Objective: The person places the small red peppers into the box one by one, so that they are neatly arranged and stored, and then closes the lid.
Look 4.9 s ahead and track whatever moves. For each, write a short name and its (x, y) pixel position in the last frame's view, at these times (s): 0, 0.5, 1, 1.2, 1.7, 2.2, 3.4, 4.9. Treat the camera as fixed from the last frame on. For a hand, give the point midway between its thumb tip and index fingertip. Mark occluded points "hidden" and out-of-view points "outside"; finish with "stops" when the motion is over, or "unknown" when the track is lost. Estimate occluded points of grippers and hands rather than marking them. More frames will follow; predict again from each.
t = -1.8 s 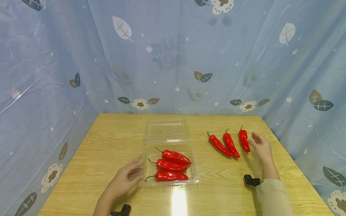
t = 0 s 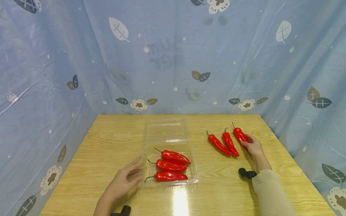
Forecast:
red chili pepper: (241, 137) (241, 138) (244, 138) (245, 137) (244, 135) (231, 135) (184, 156) (170, 172)
right hand: (246, 138) (247, 138) (249, 138) (250, 137) (248, 134) (236, 136) (186, 157) (173, 172)

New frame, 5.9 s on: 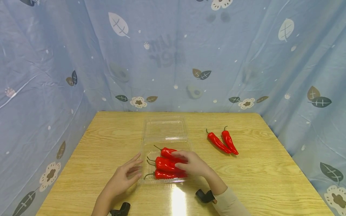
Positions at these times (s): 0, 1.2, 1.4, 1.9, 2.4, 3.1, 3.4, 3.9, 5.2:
right hand: (174, 161) (202, 146) (207, 144) (223, 139) (235, 137) (232, 140) (231, 141) (231, 141) (235, 137)

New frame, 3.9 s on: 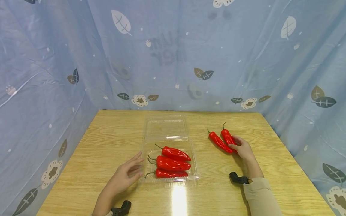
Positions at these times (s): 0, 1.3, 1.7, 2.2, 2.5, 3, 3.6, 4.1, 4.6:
red chili pepper: (229, 140) (231, 138) (230, 135) (220, 134) (215, 136) (204, 138) (189, 144) (180, 148) (175, 153)
right hand: (232, 141) (236, 136) (234, 133) (224, 133) (218, 133) (207, 136) (192, 143) (183, 148) (176, 152)

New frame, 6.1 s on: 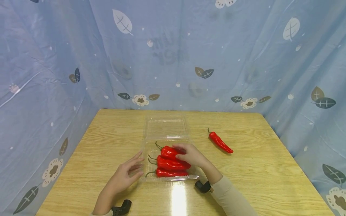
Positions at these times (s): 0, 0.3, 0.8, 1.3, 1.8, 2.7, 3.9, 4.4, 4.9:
right hand: (175, 152) (176, 150) (186, 144) (205, 136) (218, 135) (224, 139) (219, 142) (219, 141) (215, 138)

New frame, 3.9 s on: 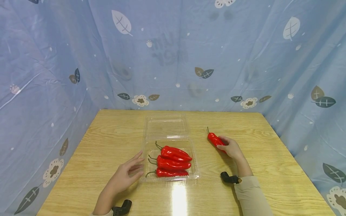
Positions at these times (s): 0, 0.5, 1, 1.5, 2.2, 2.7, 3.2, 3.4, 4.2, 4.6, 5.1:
red chili pepper: (217, 142) (217, 142) (213, 139) (198, 140) (179, 144) (176, 146) stops
right hand: (219, 142) (219, 141) (215, 138) (199, 139) (180, 143) (176, 146) (175, 147) (175, 148) (173, 147) (173, 145) (174, 143)

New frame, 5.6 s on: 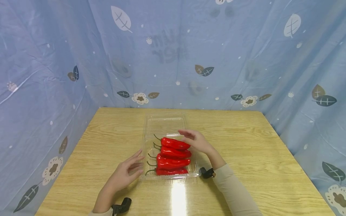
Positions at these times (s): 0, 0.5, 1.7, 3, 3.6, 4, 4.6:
clear plastic box's hinged lid: (165, 124) (165, 124) (165, 124) (166, 121) (166, 116) stops
right hand: (181, 136) (191, 131) (192, 127) (189, 124) (190, 121) (192, 121) (194, 124)

